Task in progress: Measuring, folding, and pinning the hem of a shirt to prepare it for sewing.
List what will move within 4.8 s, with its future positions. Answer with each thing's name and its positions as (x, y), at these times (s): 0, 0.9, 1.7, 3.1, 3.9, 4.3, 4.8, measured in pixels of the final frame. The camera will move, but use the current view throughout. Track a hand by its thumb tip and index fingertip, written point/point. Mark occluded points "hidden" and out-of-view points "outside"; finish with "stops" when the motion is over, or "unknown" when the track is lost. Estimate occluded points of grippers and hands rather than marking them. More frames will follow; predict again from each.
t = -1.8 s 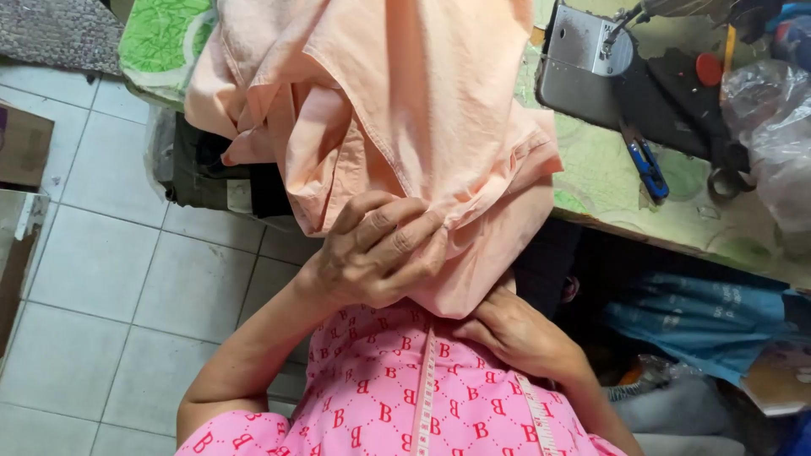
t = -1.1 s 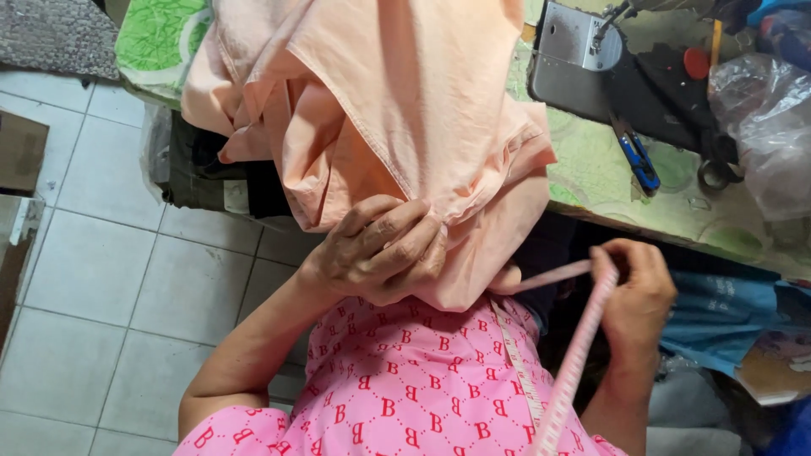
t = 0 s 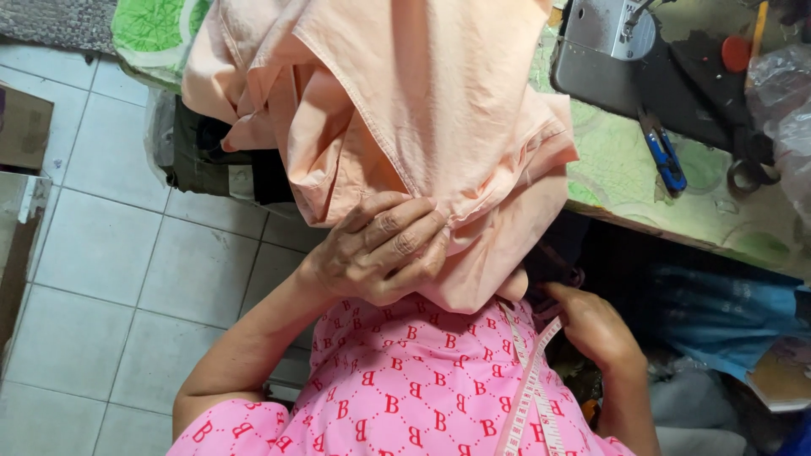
peach shirt: (390, 130) (399, 128) (388, 128) (390, 116) (450, 112) (433, 111) (429, 107)
pink measuring tape: (535, 355) (527, 366) (474, 364) (474, 364) (464, 360) (493, 344) (466, 344)
left hand: (435, 256)/(453, 239) (446, 244)/(454, 239) (439, 243)/(437, 246) (451, 148)/(459, 133) (469, 137)/(470, 127) (460, 133)/(461, 118) (455, 131)/(456, 120)
right hand: (563, 309)/(540, 287) (526, 257)/(529, 250) (506, 181)/(504, 179) (561, 132)/(573, 99) (533, 275)/(533, 288) (520, 266)/(517, 255) (494, 272)/(497, 241)

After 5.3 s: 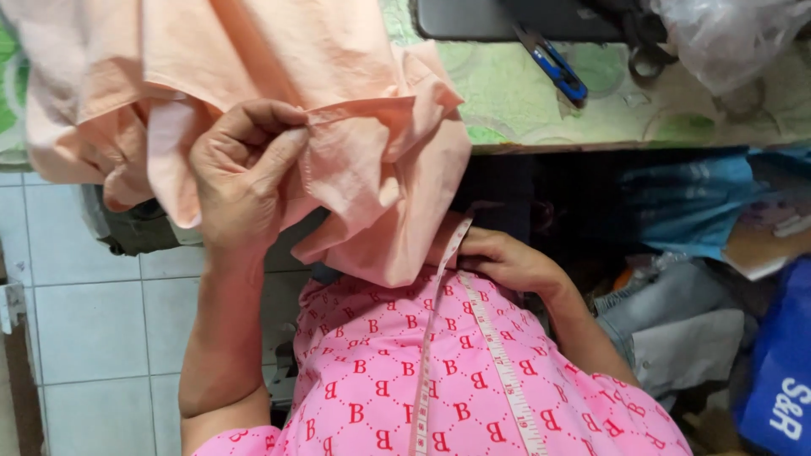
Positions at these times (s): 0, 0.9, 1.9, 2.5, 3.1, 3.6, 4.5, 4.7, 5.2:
peach shirt: (266, 108) (265, 93) (308, 81) (260, 78) (217, 115) (203, 125) (188, 128) stops
pink measuring tape: (431, 323) (433, 319) (447, 314) (473, 287) (409, 285) (389, 283) (340, 292) stops
left hand: (304, 127)/(299, 114) (307, 128)/(297, 117) (309, 133)/(302, 132) (295, 135)/(291, 130) (295, 161)/(291, 141) (292, 166)/(290, 148) (293, 183)/(286, 161) (283, 177)/(273, 157) (277, 177)/(251, 161)
right hand: (454, 265)/(433, 260) (457, 274)/(433, 263) (524, 278)/(511, 275) (540, 238)/(526, 232) (437, 191)/(422, 184) (339, 188)/(336, 190) (290, 213)/(286, 212) (291, 211)/(290, 211) (306, 205)/(308, 205)

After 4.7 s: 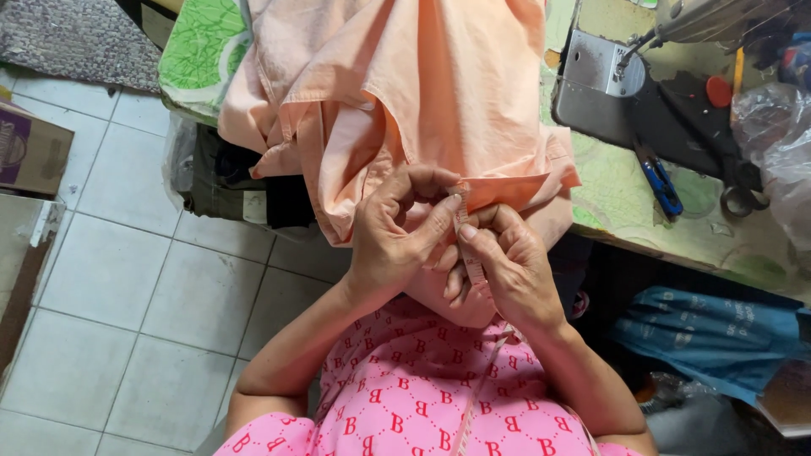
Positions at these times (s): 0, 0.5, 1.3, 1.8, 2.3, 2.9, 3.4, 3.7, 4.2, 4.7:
peach shirt: (403, 139) (401, 142) (405, 145) (402, 145) (405, 143) (411, 141) (413, 143) (413, 146) (406, 154) (400, 160)
pink measuring tape: (492, 310) (488, 311) (501, 313) (498, 310) (504, 310) (505, 311) (524, 310) (524, 311) (515, 311) (505, 312)
left hand: (461, 200)/(458, 181) (454, 198)/(440, 179) (451, 198)/(431, 177) (455, 201)/(433, 173) (454, 197)/(431, 170) (454, 200)/(438, 174) (462, 201)/(455, 185) (464, 243)/(477, 223) (460, 238)/(470, 225) (473, 238)/(466, 223)
right hand: (452, 229)/(447, 228) (456, 228)/(454, 228) (459, 191)/(455, 175) (455, 180)/(459, 182) (476, 177)/(466, 173) (480, 225)/(490, 212) (524, 224)/(537, 223) (526, 214)/(530, 211) (522, 225)/(534, 219) (549, 226)/(554, 225)

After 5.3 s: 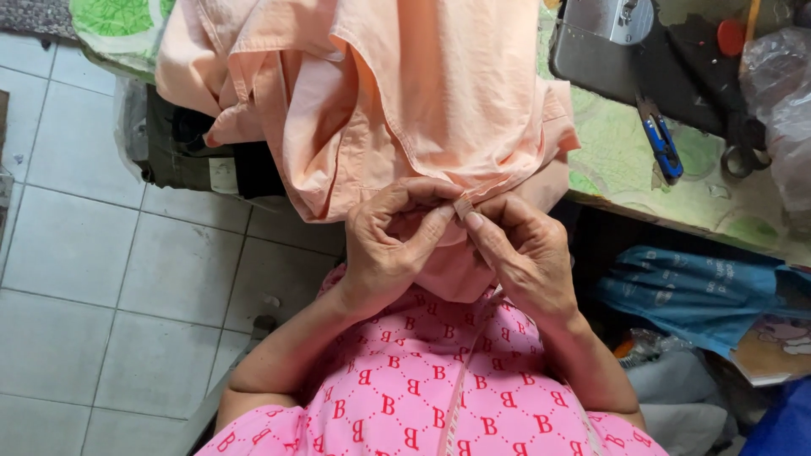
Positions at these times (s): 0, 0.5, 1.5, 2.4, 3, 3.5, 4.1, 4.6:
peach shirt: (378, 120) (384, 118) (377, 118) (387, 120) (397, 113) (400, 91) (397, 98) (396, 97)
pink measuring tape: (494, 298) (495, 301) (492, 298) (497, 298) (517, 288) (524, 285) (490, 309) (489, 308)
left hand: (453, 205)/(459, 190) (452, 207)/(458, 194) (454, 207)/(452, 195) (461, 206)/(454, 193) (469, 191)/(469, 169) (443, 144)/(446, 136) (420, 162)/(436, 150) (424, 164)/(425, 146)
right hand: (465, 214)/(460, 222) (469, 214)/(463, 225) (460, 221)/(455, 232) (466, 221)/(455, 227) (516, 152)/(518, 148) (593, 146)/(574, 137) (442, 197)/(435, 217) (440, 197)/(431, 217)

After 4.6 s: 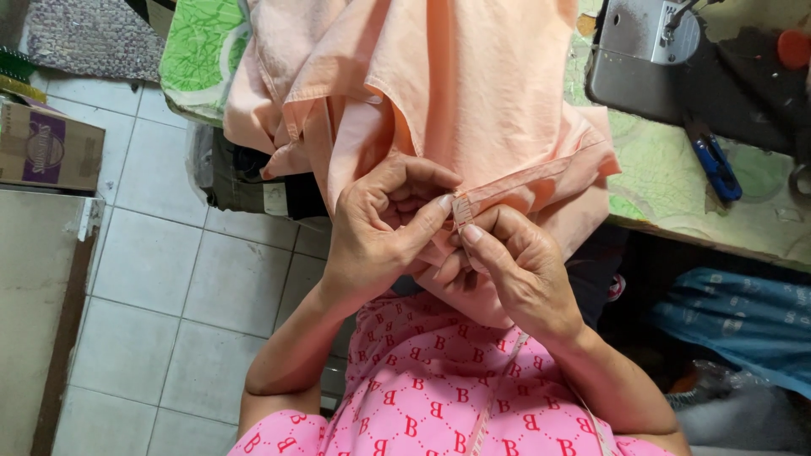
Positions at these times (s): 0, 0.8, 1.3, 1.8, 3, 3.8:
peach shirt: (424, 139) (426, 136) (430, 136) (431, 136) (474, 116) (476, 116)
pink measuring tape: (517, 339) (521, 338) (524, 337) (526, 336) (579, 325) (579, 325)
left hand: (451, 200)/(453, 183) (455, 202)/(452, 187) (457, 203)/(457, 186) (458, 201)/(458, 184) (519, 185)/(501, 157) (516, 186)/(500, 163)
right hand: (468, 230)/(460, 248) (469, 229)/(472, 254) (471, 229)/(466, 249) (473, 230)/(469, 252) (534, 214)/(524, 228) (532, 215)/(524, 231)

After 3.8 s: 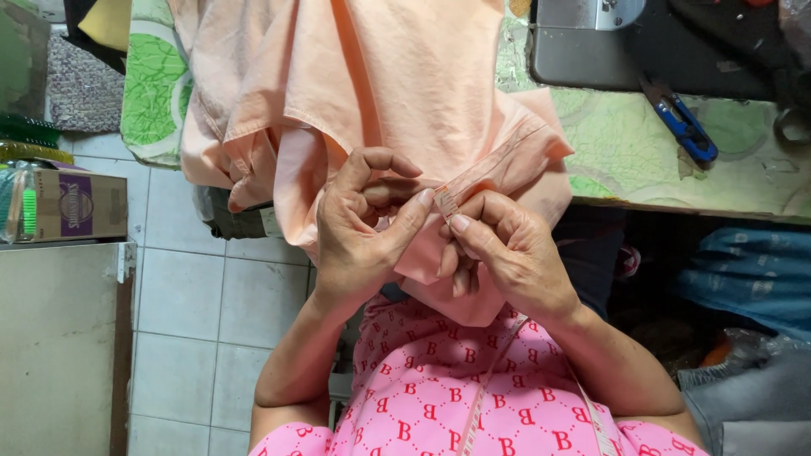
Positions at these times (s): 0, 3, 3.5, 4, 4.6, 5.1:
peach shirt: (374, 133) (341, 161) (335, 159) (327, 163) (333, 158) (334, 152)
pink measuring tape: (516, 326) hidden (479, 321) (477, 313) (492, 310) (510, 300)
left hand: (430, 194)/(409, 174) (402, 218)/(395, 211) (398, 218)/(394, 210) (389, 221)/(386, 210) (419, 244)/(437, 232) (427, 261)/(442, 236)

